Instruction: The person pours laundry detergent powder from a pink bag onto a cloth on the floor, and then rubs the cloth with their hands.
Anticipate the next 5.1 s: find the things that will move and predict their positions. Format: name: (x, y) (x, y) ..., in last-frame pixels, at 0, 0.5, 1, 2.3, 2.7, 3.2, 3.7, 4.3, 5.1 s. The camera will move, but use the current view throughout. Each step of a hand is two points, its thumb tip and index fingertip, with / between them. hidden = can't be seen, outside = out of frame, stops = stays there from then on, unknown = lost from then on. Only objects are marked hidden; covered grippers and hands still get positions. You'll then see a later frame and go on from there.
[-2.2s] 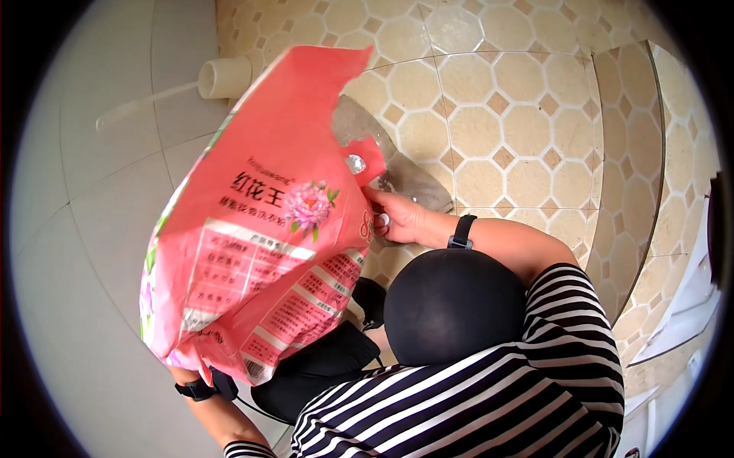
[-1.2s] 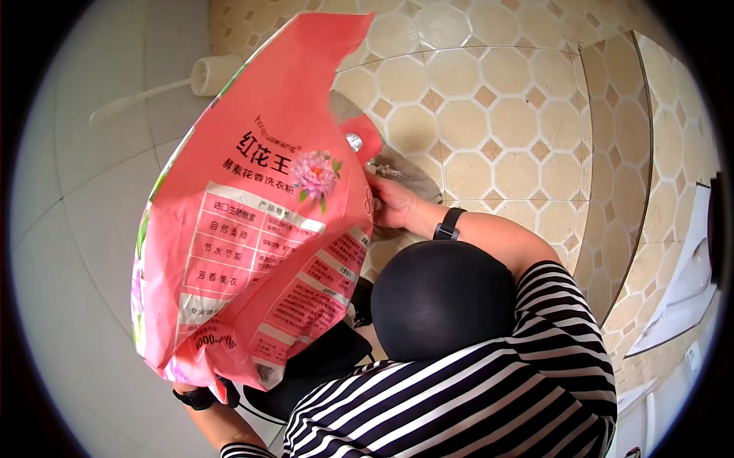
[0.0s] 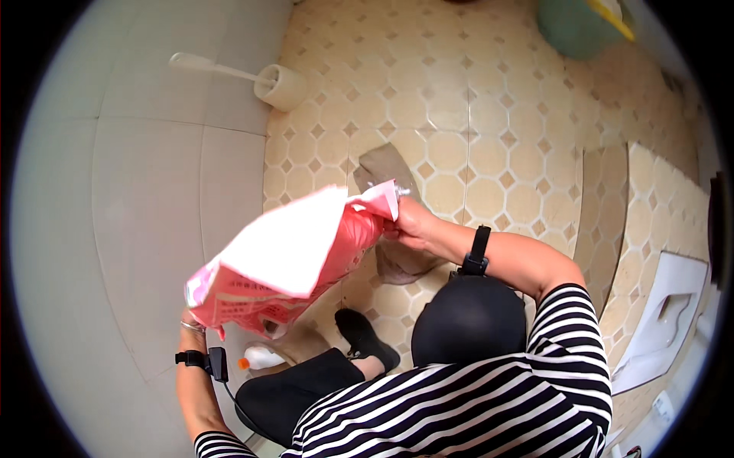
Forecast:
pink laundry detergent bag: (287, 258) (280, 279) (293, 263) (308, 261) (306, 264) (282, 254) (250, 259) stops
gray-brown cloth: (396, 223) (396, 223) (396, 223) (396, 223) (396, 223) (396, 223) (409, 217) (408, 245) (412, 230)
small white screw cap: hidden hidden (287, 201) (275, 209) (277, 205) (238, 201) hidden hidden hidden
right hand: (366, 204)/(364, 203) (271, 216)/(277, 208) (273, 220)/(271, 193) (286, 205)/(267, 197) (269, 201)/(286, 193) (308, 166)/(308, 152) (385, 160)/(391, 131) (399, 222)/(395, 210) (394, 205)/(395, 184)

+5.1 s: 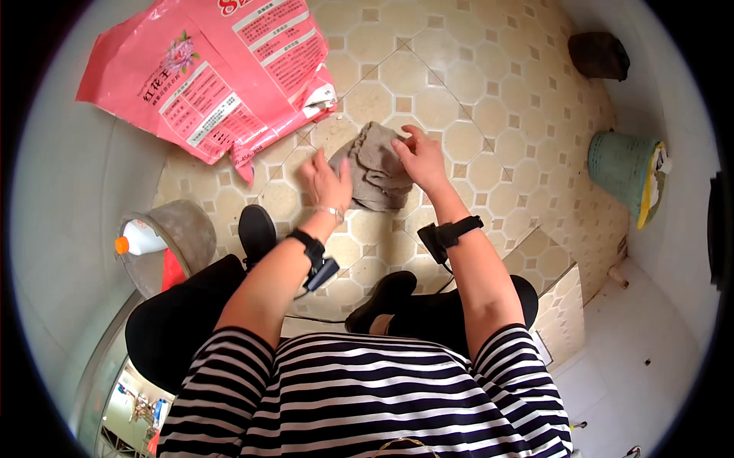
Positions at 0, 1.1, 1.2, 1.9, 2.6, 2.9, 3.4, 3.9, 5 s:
gray-brown cloth: (374, 168) (358, 140) (355, 134) (378, 150) (369, 171) (350, 153) (352, 155) (345, 155) (354, 151)
left hand: (350, 164)/(329, 144) (348, 160)/(342, 125) (346, 157)/(341, 122) (361, 165)/(370, 142) (362, 122)/(355, 127) (320, 147)/(310, 134) (327, 143)/(314, 133) (321, 142)/(313, 133) (339, 167)/(341, 152)
right hand: (391, 143)/(403, 125) (360, 131)/(377, 118) (356, 127)/(372, 112) (388, 132)/(378, 133) (377, 148)/(369, 147) (378, 114)/(386, 97) (358, 111)/(359, 109) (359, 127)/(360, 123) (366, 170)/(364, 157)

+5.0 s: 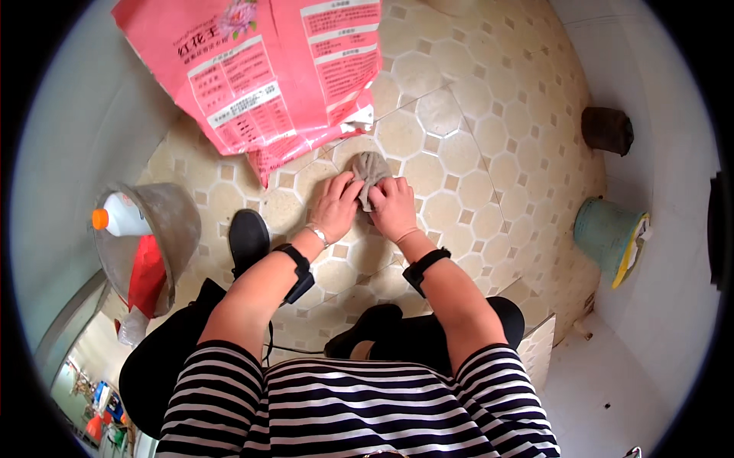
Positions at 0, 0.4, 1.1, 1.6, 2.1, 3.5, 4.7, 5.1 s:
gray-brown cloth: (368, 177) (365, 154) (405, 187) (418, 181) (406, 189) (437, 154) (429, 186) (467, 146)
left hand: (352, 191)/(358, 177) (362, 181)/(358, 142) (385, 195)/(408, 173) (441, 203)/(427, 205) (428, 185)/(415, 185) (433, 181)/(429, 172) (451, 168)/(439, 162) (417, 146)/(445, 121)
right hand: (375, 199)/(376, 186) (390, 123)/(400, 102) (448, 166)/(419, 164) (435, 170)/(423, 164) (415, 176)/(403, 173) (442, 177)/(430, 164) (457, 173)/(445, 162) (495, 178)/(503, 176)

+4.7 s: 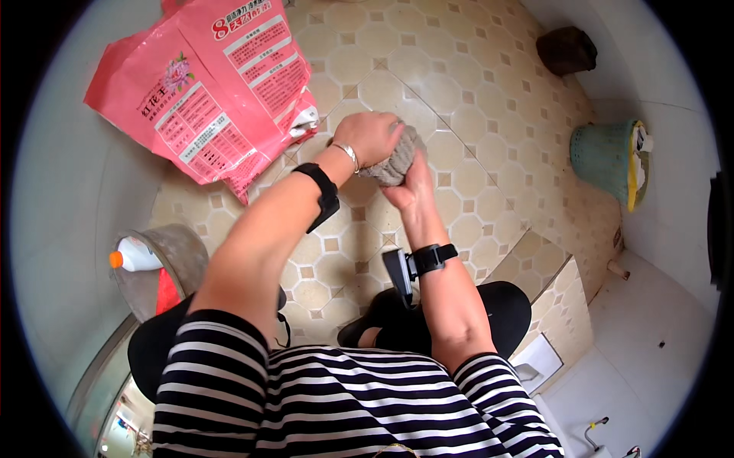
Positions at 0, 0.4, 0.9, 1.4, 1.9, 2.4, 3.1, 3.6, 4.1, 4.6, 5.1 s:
pink laundry detergent bag: (209, 89) (209, 89) (209, 89) (209, 89) (209, 89) (231, 87) (284, 108) (232, 81) (222, 81) (242, 83) (229, 87)
gray-brown cloth: (395, 158) (427, 113) (388, 186) (382, 187) (374, 189) stops
left hand: (407, 135)/(397, 133) (377, 127)/(395, 96) (333, 205)/(347, 205) (247, 216)/(273, 207) (219, 200)/(211, 184) (248, 167)/(250, 162) (237, 159)/(240, 150) (224, 183)/(224, 181) (229, 180)/(230, 182) (221, 186)/(218, 186) (193, 155)/(185, 145)
right hand: (418, 138)/(404, 132) (468, 136)/(478, 133) (432, 220)/(418, 210) (431, 230)/(421, 218) (333, 36)/(325, 10) outside (283, 19)/(280, 1) (479, 133)/(478, 133) (511, 166)/(510, 167) outside outside

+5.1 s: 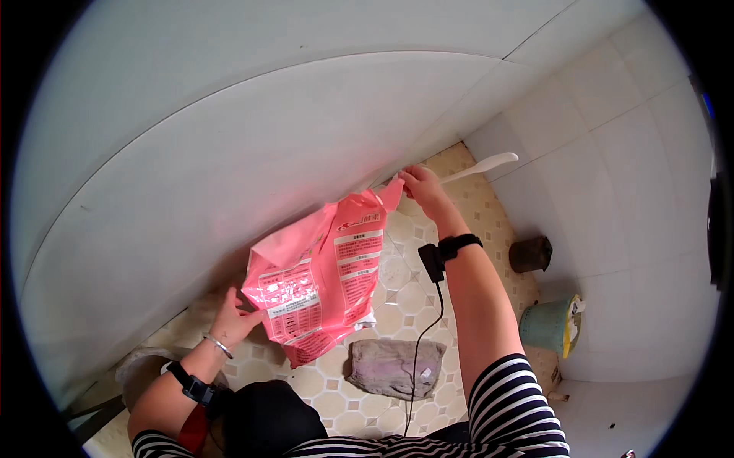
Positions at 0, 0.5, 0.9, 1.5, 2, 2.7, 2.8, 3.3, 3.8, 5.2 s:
pink laundry detergent bag: (321, 269) (349, 289) (363, 301) (364, 310) (353, 332) (361, 312) (394, 311) (511, 336) (511, 345) (465, 348)
small white screw cap: (404, 173) (406, 233) (437, 246) hidden hidden hidden hidden (624, 266) (601, 368) (473, 365)
left hand: (262, 310)/(242, 288) (323, 303)/(337, 280) (279, 299)/(283, 297) (309, 332)/(310, 334) (317, 326)/(315, 322) (315, 293)/(294, 236) (279, 324)/(241, 272) (291, 324)/(284, 294) (327, 256)/(325, 230) (421, 314)/(436, 262)
right hand: (400, 168)/(398, 174) (405, 228)/(409, 227) (445, 244)/(443, 238) (440, 227)/(432, 225) (423, 261)/(418, 239) (412, 275)/(406, 264) (469, 269)/(461, 262) (666, 288)/(653, 270) (624, 357)/(615, 365) (489, 350)/(479, 353)

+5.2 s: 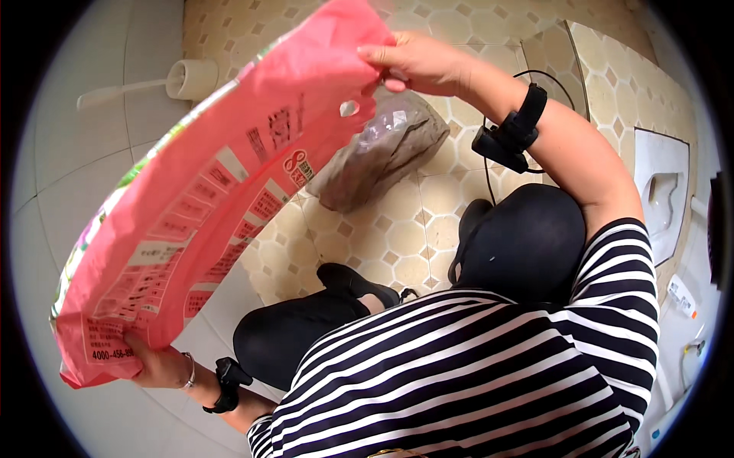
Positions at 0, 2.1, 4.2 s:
pink laundry detergent bag: (212, 195) (212, 185) (227, 172)
left hand: (124, 328)/(100, 333) (116, 336)/(96, 326) (112, 354)/(90, 338)
right hand: (359, 48)/(360, 65) (386, 63)/(380, 63) (352, 127)/(346, 126)

